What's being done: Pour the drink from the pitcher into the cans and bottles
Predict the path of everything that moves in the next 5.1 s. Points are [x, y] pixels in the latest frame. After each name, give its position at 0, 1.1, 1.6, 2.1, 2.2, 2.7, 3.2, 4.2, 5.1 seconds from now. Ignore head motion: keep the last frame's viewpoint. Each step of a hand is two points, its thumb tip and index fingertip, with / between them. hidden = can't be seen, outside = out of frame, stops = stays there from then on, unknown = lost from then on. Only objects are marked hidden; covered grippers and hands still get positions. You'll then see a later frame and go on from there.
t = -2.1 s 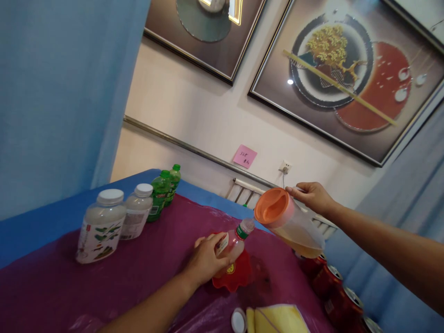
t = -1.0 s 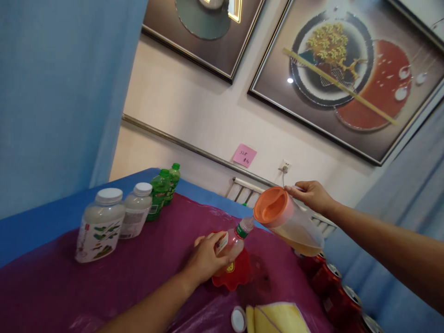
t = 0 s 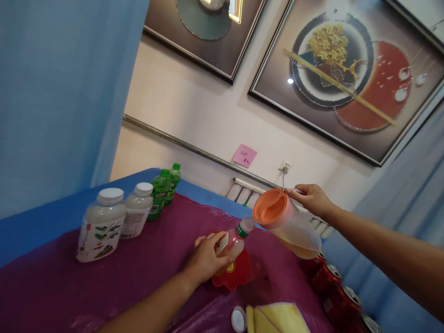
clear pitcher with orange lid: [288, 224] [283, 249] [293, 243] stops
white bottle cap: [239, 319] [239, 319] [237, 315] [258, 238] [265, 219] [250, 223] stops
left hand: [231, 259]/[228, 235] [234, 251]/[231, 233] [234, 248]/[226, 229] [236, 249]/[229, 229] [234, 251]/[228, 230] [227, 260]/[227, 234] [225, 261]/[228, 234] [230, 259]/[230, 234] [229, 258]/[226, 233]
right hand: [284, 192]/[304, 200] [311, 239]/[305, 249] outside/[231, 317] [262, 246]/[259, 231] [269, 221]/[271, 214] [256, 224]/[255, 220] [252, 227]/[253, 218] [261, 227]/[256, 217] [259, 228]/[257, 215]

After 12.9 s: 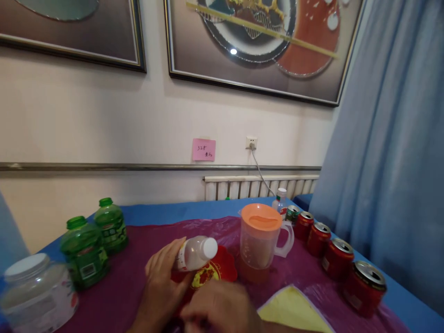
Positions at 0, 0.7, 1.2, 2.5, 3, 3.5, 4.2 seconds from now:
bottle with white leaf-print label: [187, 255] [199, 262] [198, 262] [198, 263] [198, 261] [193, 260] [198, 262]
white bottle cap: [210, 248] [223, 266] [222, 267] [222, 268] [222, 266] [231, 269] outside
left hand: [194, 265]/[185, 243] [191, 274]/[198, 248] [190, 274]/[196, 248] [192, 273]/[196, 248] [193, 272]/[194, 246] [199, 271]/[190, 246] [205, 274]/[198, 251]

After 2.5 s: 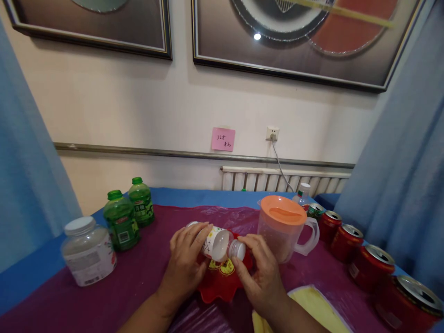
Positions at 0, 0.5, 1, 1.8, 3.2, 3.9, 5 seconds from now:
clear pitcher with orange lid: [280, 228] [280, 228] [280, 228] [280, 228] [268, 229] [247, 224] [245, 225]
bottle with white leaf-print label: [214, 242] [214, 241] [209, 239] [214, 242] [219, 248] stops
white bottle cap: [238, 251] [238, 249] [247, 253] outside outside stops
left hand: [208, 251]/[213, 228] [209, 250]/[211, 227] [215, 250]/[207, 226] [220, 254]/[215, 232] [221, 266]/[215, 237] [222, 269]/[216, 245] [222, 270]/[216, 244]
right hand: [239, 259]/[237, 241] [241, 260]/[237, 239] [248, 260]/[249, 244] outside [287, 185]/[302, 201] [257, 177]/[279, 185] [250, 178]/[276, 181]

